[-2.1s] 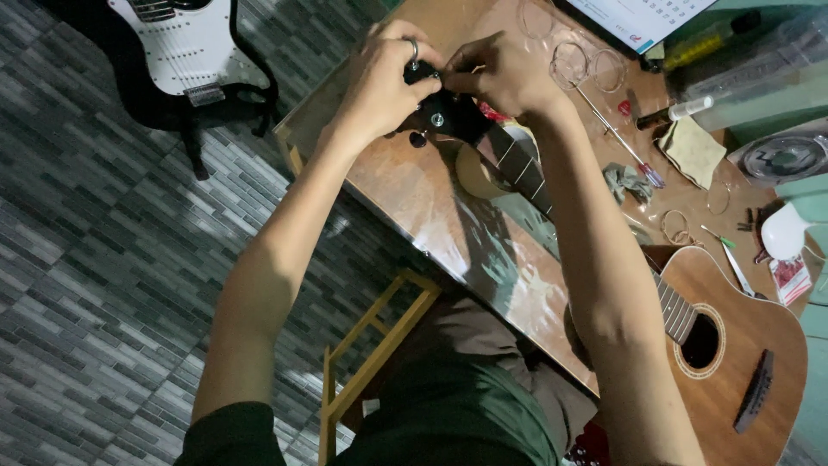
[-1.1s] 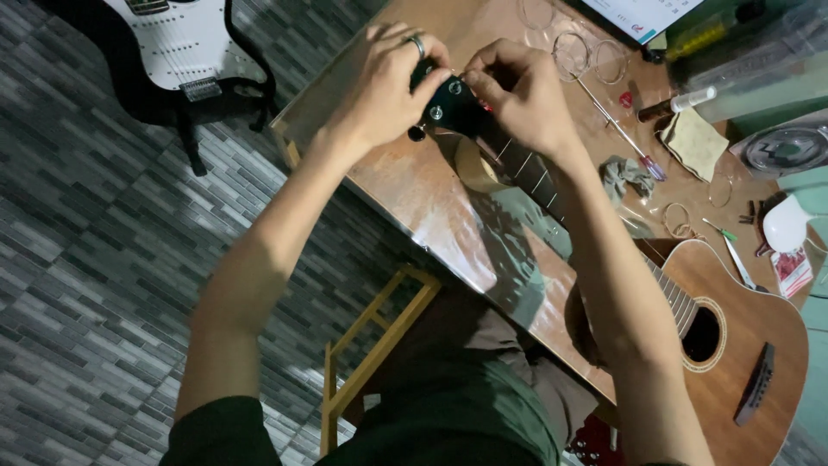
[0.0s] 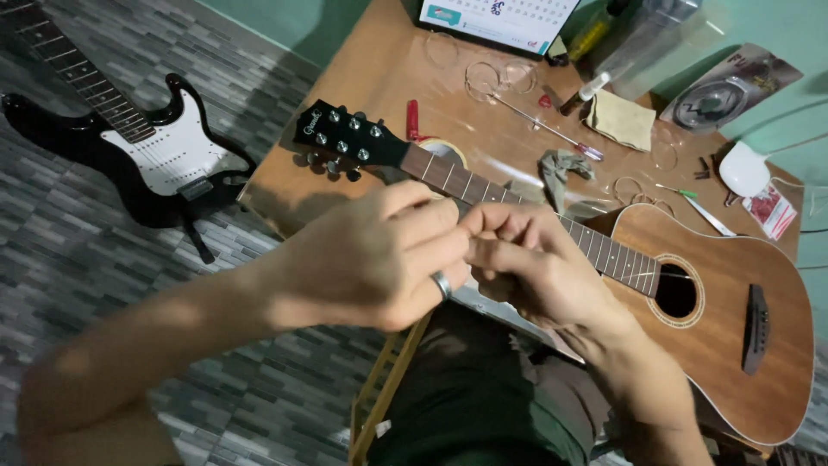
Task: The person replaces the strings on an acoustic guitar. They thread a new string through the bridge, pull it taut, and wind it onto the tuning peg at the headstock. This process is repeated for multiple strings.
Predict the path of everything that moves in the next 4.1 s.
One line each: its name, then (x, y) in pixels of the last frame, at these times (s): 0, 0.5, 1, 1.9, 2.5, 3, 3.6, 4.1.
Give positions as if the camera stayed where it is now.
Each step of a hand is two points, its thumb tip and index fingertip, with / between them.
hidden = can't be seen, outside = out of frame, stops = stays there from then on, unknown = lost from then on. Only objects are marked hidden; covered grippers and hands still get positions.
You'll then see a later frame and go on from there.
thin metal guitar string: (608, 274) (567, 285) (582, 283) (630, 306) (614, 311) (637, 323) (603, 301) (590, 306)
left hand: (466, 252)/(440, 259) (478, 314)/(478, 284) (486, 300)/(488, 279) (485, 311)/(448, 329) (506, 310)/(496, 295) (499, 300)/(465, 308) (490, 319)/(492, 294) (514, 312)/(507, 309)
right hand: (467, 255)/(461, 261) (492, 305)/(490, 307) (494, 303)/(489, 295) (480, 320)/(489, 327) (505, 306)/(507, 316) (486, 302)/(487, 312) (502, 312)/(502, 309) (483, 328)/(491, 307)

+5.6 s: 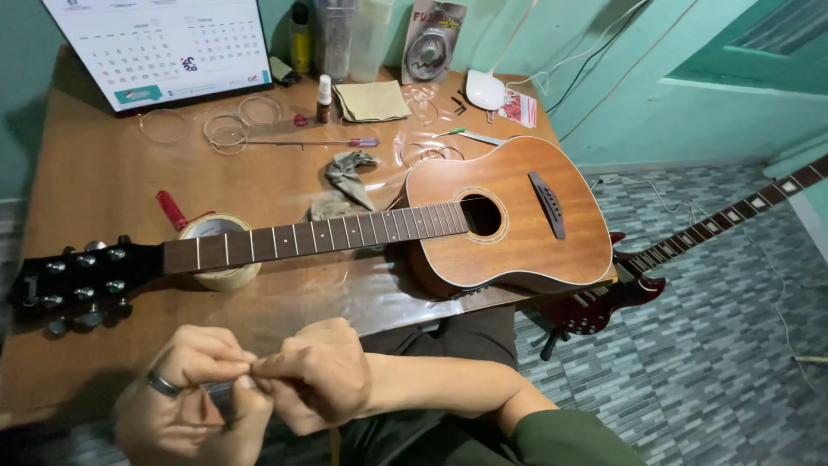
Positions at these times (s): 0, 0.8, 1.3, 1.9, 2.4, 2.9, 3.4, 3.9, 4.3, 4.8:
thin metal guitar string: (375, 278) (389, 267) (398, 266) (278, 280) (341, 237) (371, 216) (376, 212) (322, 228) (311, 226) (306, 235)
left hand: (243, 363)/(246, 377) (220, 400)/(241, 407) (229, 417)/outside (109, 349)/(64, 313) (212, 232)/(197, 233) (131, 236)/(128, 237) (99, 280)/(105, 258) (100, 266)/(101, 255) (60, 259)/(52, 250) (69, 243)/(64, 243)
right hand: (259, 379)/(258, 367) (278, 425)/(263, 394) (283, 448)/(264, 440) (163, 294)/(180, 304) (93, 194)/(95, 177) (220, 256)/(229, 239) (293, 254)/(278, 238) (86, 259)/(86, 258) (87, 237)/(88, 237) (70, 241)/(81, 243)

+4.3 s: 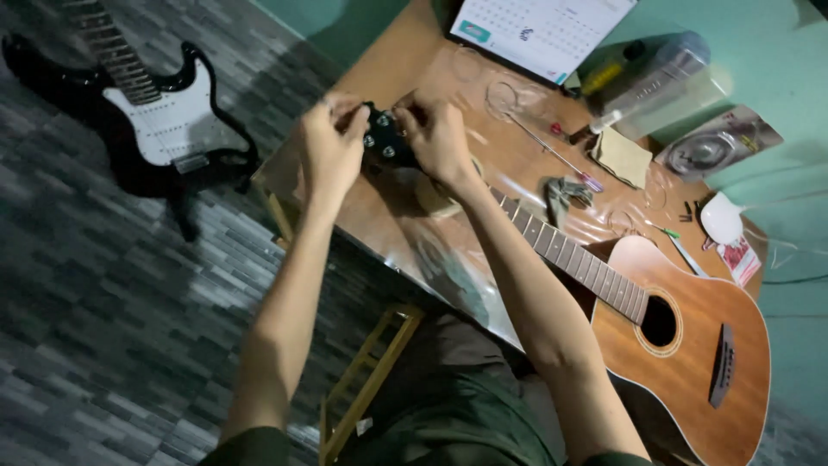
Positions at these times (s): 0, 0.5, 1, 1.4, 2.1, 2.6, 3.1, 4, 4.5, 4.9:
thin metal guitar string: (537, 223) (541, 229) (542, 225) (575, 300) (636, 300) (630, 306) (591, 294) (589, 312) (655, 333) (643, 334)
left hand: (368, 113)/(370, 103) (393, 109)/(391, 107) (392, 113)/(395, 111) (480, 219)/(484, 208) (518, 272)/(516, 273) (496, 278)/(498, 280) (443, 262)/(443, 268) (468, 268)/(466, 268) (565, 308)/(567, 300) (560, 305)/(560, 305)
right hand: (396, 111)/(396, 111) (392, 108)/(396, 114) (405, 112)/(408, 121) (485, 215)/(485, 222) (504, 284)/(505, 278) (497, 306)/(502, 288) (460, 276)/(457, 269) (476, 288)/(472, 282) (539, 304)/(543, 303) (540, 304)/(539, 303)

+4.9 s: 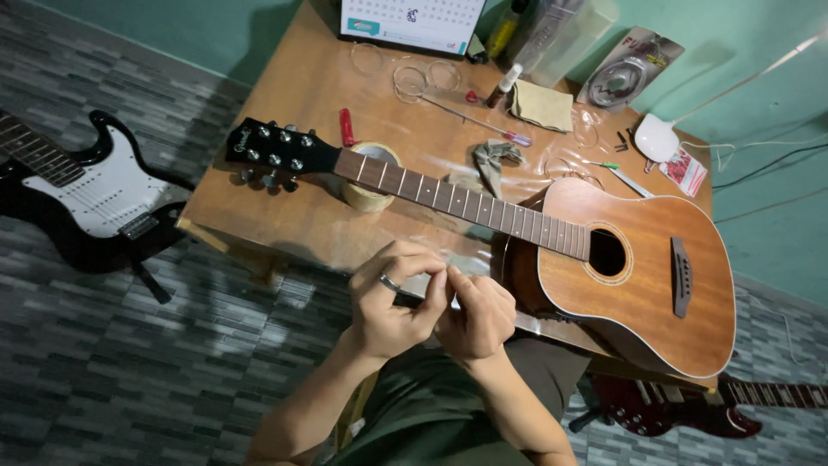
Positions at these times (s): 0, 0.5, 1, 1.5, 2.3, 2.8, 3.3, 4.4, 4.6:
thin metal guitar string: (537, 272) (547, 271) (502, 272) (528, 274) (548, 290) (493, 254) (447, 205) (457, 204) (447, 199)
left hand: (449, 266)/(449, 266) (445, 267)/(448, 266) (403, 279)/(404, 281) (432, 291)/(428, 292) (446, 318)/(444, 318) (332, 231)/(329, 233) (281, 171)/(288, 161) (293, 134)/(293, 134) (289, 127)/(285, 146)
right hand: (448, 270)/(446, 269) (448, 274)/(446, 269) (420, 279)/(419, 278) (444, 301)/(449, 291) (452, 333)/(452, 330) (408, 256)/(404, 255) (394, 192)/(396, 168) (311, 148)/(307, 145) (306, 138)/(300, 139)

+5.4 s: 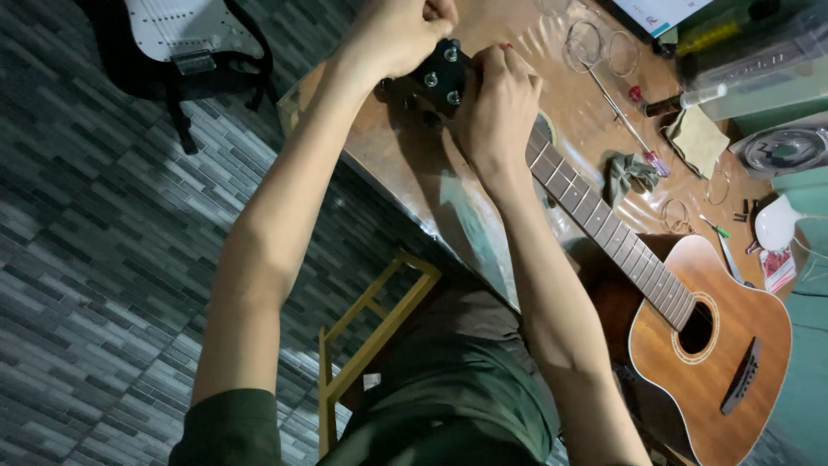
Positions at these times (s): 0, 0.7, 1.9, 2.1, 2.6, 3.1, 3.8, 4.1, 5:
thin metal guitar string: (582, 197) (577, 194) (588, 191) (582, 185) (626, 227) (614, 209) (613, 210) (615, 209) hidden
left hand: (446, 24)/(441, 37) (440, 47)/(450, 45) (454, 48)/(456, 43) (452, 47)/(461, 43) (455, 48)/(451, 49) (456, 49)/(452, 49) (456, 50)/(455, 46) (456, 49)/(455, 59) (431, 61)/(459, 54)
right hand: (476, 74)/(475, 71) (477, 78)/(477, 76) (481, 65)/(482, 66) (474, 62)/(464, 54) (528, 139)/(523, 130) (530, 123)/(533, 122) (534, 121)/(526, 120) (528, 119)/(521, 110) (464, 59)/(467, 64)

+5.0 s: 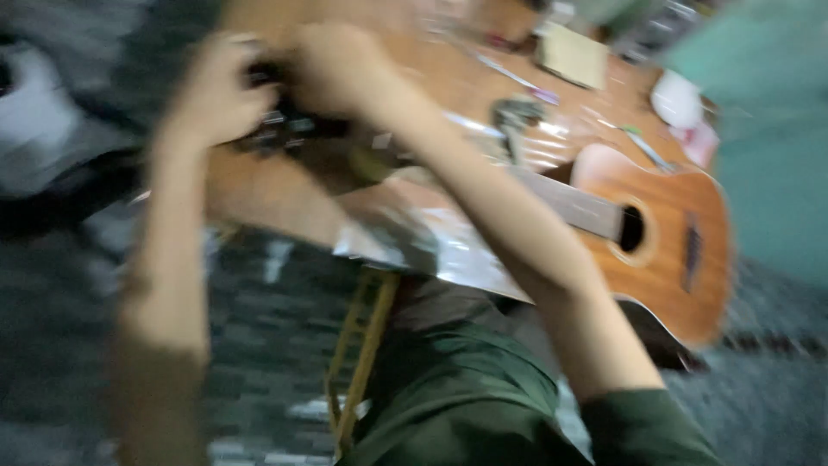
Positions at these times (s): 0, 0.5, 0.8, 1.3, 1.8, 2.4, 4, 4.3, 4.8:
thin metal guitar string: hidden hidden (462, 153) (447, 147) (446, 145) (453, 147) (462, 142) (467, 138) (471, 153)
left hand: (265, 92)/(289, 73) (270, 88)/(288, 76) (250, 59)/(258, 60) (252, 63)/(259, 57) (253, 61)/(259, 59) (258, 61)/(260, 57) (249, 66)/(255, 62) (264, 64)/(266, 66) (268, 84)/(269, 85)
right hand: (299, 75)/(308, 78) (247, 73)/(242, 69) (287, 73)/(291, 75) (289, 66)/(293, 68) (291, 71)/(290, 65) (289, 69)/(291, 62) (288, 59)/(280, 45) (300, 56)/(285, 53) (294, 87)/(286, 73)

